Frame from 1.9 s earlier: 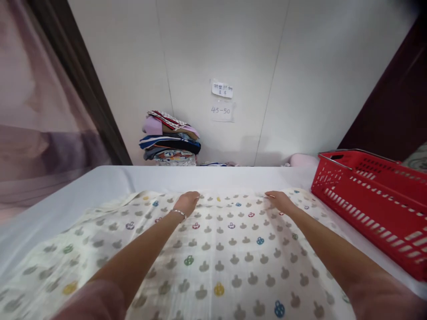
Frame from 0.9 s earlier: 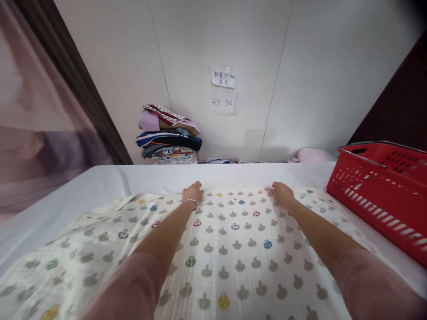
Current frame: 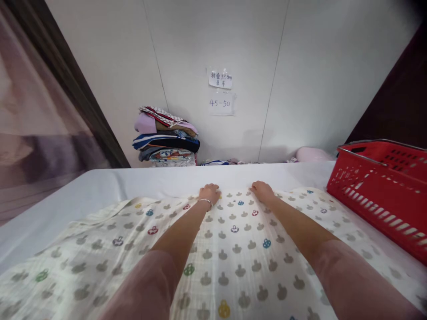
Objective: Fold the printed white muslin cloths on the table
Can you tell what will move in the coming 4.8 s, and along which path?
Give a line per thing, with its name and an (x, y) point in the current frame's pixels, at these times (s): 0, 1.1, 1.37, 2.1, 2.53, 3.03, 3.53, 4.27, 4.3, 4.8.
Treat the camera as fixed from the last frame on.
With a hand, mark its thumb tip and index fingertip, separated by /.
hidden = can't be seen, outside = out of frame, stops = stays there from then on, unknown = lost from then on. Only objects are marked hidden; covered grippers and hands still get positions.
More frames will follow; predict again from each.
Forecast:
white muslin cloth with mushroom print: (215, 249) (218, 240) (219, 240) (191, 303) (194, 301) (193, 312) (194, 308) outside outside outside
left hand: (219, 192)/(218, 190) (209, 194)/(212, 190) (209, 194)/(211, 189) (297, 269)/(299, 266) (295, 289)/(294, 273) unknown

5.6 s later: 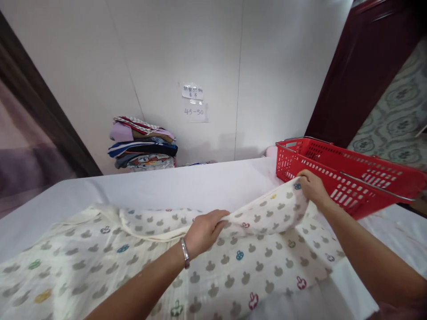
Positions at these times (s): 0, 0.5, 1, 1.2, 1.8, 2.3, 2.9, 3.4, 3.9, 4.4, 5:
white muslin cloth with mushroom print: (180, 258) (173, 257) (175, 249) (176, 250) (177, 249) (176, 250) (166, 270) (167, 276) (163, 273) (163, 277) (164, 277)
left hand: (226, 225)/(232, 218) (213, 222)/(215, 224) (220, 224)/(222, 224) (239, 220)/(241, 215) (254, 221)/(253, 217) (251, 217)/(248, 220) (253, 230)/(253, 229) (244, 234)/(242, 233) (218, 239)/(218, 228) (156, 239)/(161, 236) (154, 230)/(160, 223)
right hand: (305, 179)/(300, 179) (287, 196)/(284, 189) (289, 199)/(290, 201) (289, 199)/(291, 201) (288, 200)/(289, 201) (290, 200)/(291, 200) (291, 194)/(293, 197) (265, 223)/(260, 211) (247, 241)/(254, 245) (248, 244)/(255, 248) (252, 241)/(259, 245)

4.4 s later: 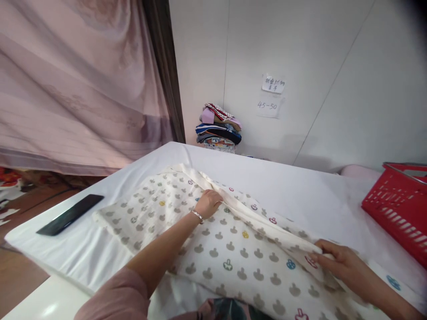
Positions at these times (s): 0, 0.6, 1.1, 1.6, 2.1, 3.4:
white muslin cloth with mushroom print: (223, 231) (226, 231) (225, 239) (224, 238) (219, 226) (218, 224)
left hand: (221, 202)/(224, 202) (222, 195)/(227, 191) (229, 207)/(233, 203) (244, 211)/(250, 206) (263, 219)/(259, 220) (258, 220)/(259, 215)
right hand: (312, 255)/(318, 264) (319, 255)/(324, 264) (336, 243)/(339, 250) (327, 231)/(330, 238) (325, 234)/(329, 239) (332, 244)/(334, 249)

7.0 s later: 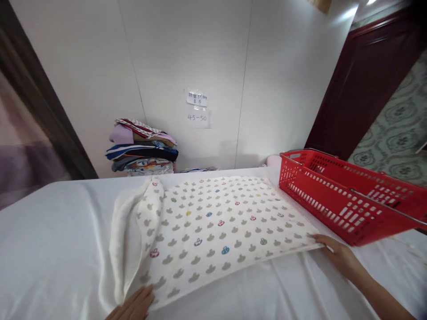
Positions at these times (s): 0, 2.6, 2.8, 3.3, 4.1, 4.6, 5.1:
white muslin cloth with mushroom print: (217, 222) (226, 223) (217, 232) (213, 237) (217, 227) (217, 227) (222, 225)
right hand: (318, 244)/(312, 238) (211, 268)/(201, 259) outside outside (179, 315)/(155, 316) outside outside

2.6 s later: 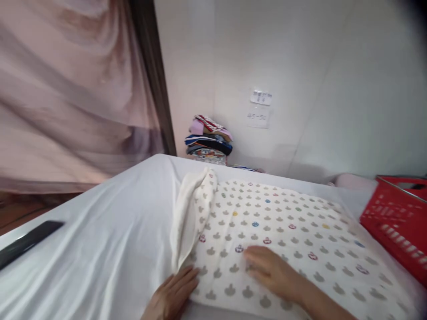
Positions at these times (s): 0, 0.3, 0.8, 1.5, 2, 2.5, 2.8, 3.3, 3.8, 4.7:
white muslin cloth with mushroom print: (274, 233) (265, 239) (259, 241) (262, 232) (263, 233) (267, 233) (261, 232) (249, 234) (256, 232) (255, 233)
left hand: (183, 296)/(201, 280) (187, 288)/(196, 282) (174, 235)/(179, 232) (182, 186)/(180, 186) (209, 193)/(210, 194) (217, 189)/(214, 186) (178, 174)/(177, 174) (136, 202)/(135, 198) (206, 197)/(207, 196) unknown
right hand: (252, 271)/(242, 255) (200, 307)/(194, 278) (206, 294)/(194, 285) (214, 290)/(199, 278) (211, 293)/(197, 284) (211, 293)/(197, 284) (210, 295)/(194, 286) (206, 301)/(189, 292) unknown

